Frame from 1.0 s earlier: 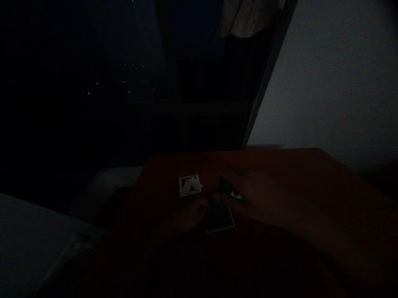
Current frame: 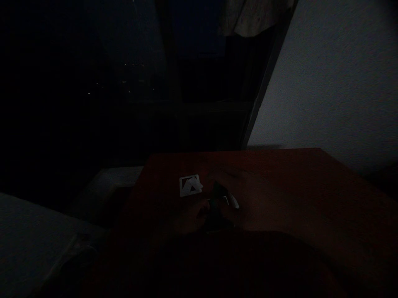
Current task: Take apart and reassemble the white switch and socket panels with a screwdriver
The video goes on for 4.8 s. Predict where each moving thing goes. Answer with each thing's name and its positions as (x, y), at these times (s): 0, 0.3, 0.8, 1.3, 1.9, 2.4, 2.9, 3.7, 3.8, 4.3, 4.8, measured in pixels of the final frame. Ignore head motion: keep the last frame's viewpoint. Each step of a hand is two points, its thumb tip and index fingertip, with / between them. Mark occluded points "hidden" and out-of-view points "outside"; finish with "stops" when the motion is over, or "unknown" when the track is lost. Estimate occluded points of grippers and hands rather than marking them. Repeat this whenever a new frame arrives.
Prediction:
green-handled screwdriver: (216, 194) (219, 192) (220, 194) (232, 187) (249, 199) (256, 200) (260, 206) (260, 207) (260, 207) (260, 198) (248, 216)
left hand: (205, 216)/(209, 214) (206, 217)/(209, 214) (207, 216)/(212, 212) (208, 215)/(210, 215) (209, 218)/(212, 216) (210, 210)/(211, 214) (162, 210)/(166, 207) (161, 211)/(168, 206) (162, 213)/(169, 209) (169, 214)/(172, 206) (222, 238)/(220, 204)
right hand: (219, 202)/(209, 189) (219, 196)/(211, 189) (226, 197)/(213, 187) (233, 187)/(225, 171) (256, 196)/(247, 183) (265, 196)/(259, 184) (273, 202)/(270, 192) (274, 204)/(272, 195) (274, 203)/(272, 195) (275, 206)/(277, 207) (260, 222)/(253, 215)

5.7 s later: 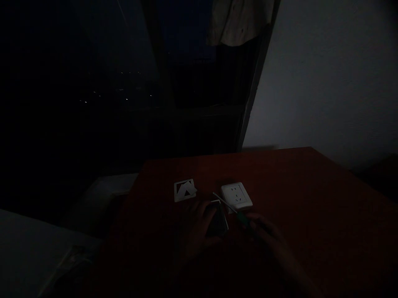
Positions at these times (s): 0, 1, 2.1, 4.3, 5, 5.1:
green-handled screwdriver: (241, 217) (241, 217) (228, 217) (231, 221) stops
dark switch mounting plate: (213, 218) (209, 218) (189, 227) (192, 224) stops
white switch back box: (213, 219) (213, 219) (213, 222) hidden (148, 180) (148, 180)
left hand: (219, 244)/(219, 209) (210, 235)/(208, 206) (190, 240)/(192, 212) unknown
right hand: (252, 222)/(247, 217) (253, 220)/(244, 215) (231, 228)/(225, 213) (233, 233)/(228, 222) stops

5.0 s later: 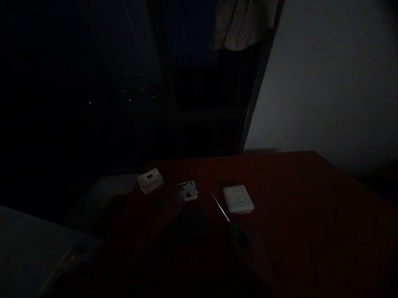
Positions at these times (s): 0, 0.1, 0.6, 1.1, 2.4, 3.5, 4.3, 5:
green-handled screwdriver: (232, 224) (232, 225) (231, 224) (234, 220) (214, 219) (219, 221) (220, 222) (222, 221)
dark switch mounting plate: (193, 226) (193, 226) (193, 226) (193, 226) (204, 232) (207, 234) stops
white switch rocker: (192, 190) (192, 190) (193, 191) (195, 216) (208, 231) (212, 233) stops
left hand: (182, 200)/(184, 189) (185, 198)/(187, 186) (194, 196)/(195, 182) (194, 226)/(200, 203) (203, 231)/(205, 214) (206, 229)/(208, 216) (207, 226)/(209, 216) (186, 191)/(185, 186)
right hand: (234, 236)/(228, 227) (234, 237)/(229, 225) (234, 237)/(228, 225) (230, 228)/(228, 225) (214, 229)/(212, 223) (217, 228)/(215, 225) (218, 234)/(216, 227) (220, 227)/(218, 229)

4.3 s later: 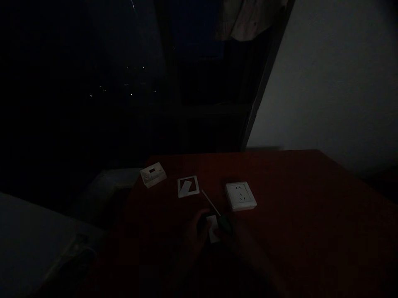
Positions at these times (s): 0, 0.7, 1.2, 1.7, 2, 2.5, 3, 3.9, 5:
white switch rocker: (185, 188) (186, 187) (190, 186) (197, 209) (202, 227) (204, 230) stops
white square trim frame: (188, 186) (188, 186) (188, 186) (188, 186) (188, 186) (188, 186) (188, 186) (188, 186) (201, 202)
left hand: (209, 221)/(210, 211) (188, 186)/(187, 181) (190, 186)/(192, 180) (194, 204)/(196, 194) (199, 221)/(200, 214) (199, 225)/(196, 210) (200, 229)/(199, 213) (197, 208)/(195, 201) (199, 214)/(203, 186)
right hand: (219, 229)/(217, 222) (221, 222)/(219, 224) (222, 222)/(220, 223) (222, 223)/(220, 225) (222, 223)/(219, 222) (218, 224)/(218, 221) (213, 231)/(215, 215) (220, 220)/(219, 223) (223, 218)/(221, 220)

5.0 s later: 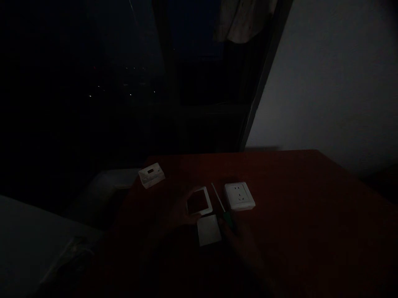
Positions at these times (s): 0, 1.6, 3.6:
white square trim frame: (199, 203) (211, 230) hidden
left hand: (197, 215)/(202, 186) (211, 251)/(213, 213) unknown

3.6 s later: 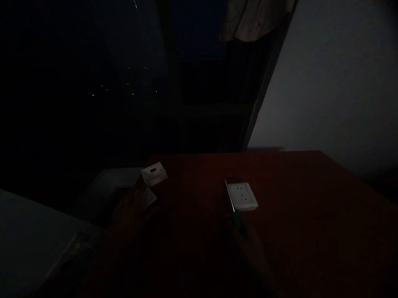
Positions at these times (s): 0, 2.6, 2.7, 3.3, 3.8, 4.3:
green-handled screwdriver: (236, 215) (259, 261) (257, 261) (257, 246) (257, 242) (263, 233)
white socket panel with box: (243, 196) (218, 212) (218, 212) (219, 215) stops
white square trim frame: (243, 195) (219, 211) (219, 211) (219, 210) (195, 192) (198, 192)
right hand: (229, 221)/(227, 217) (273, 286)/(258, 262) (272, 279)/(258, 262) (262, 257)/(255, 236) (262, 252)/(257, 233) (276, 252)/(267, 233)

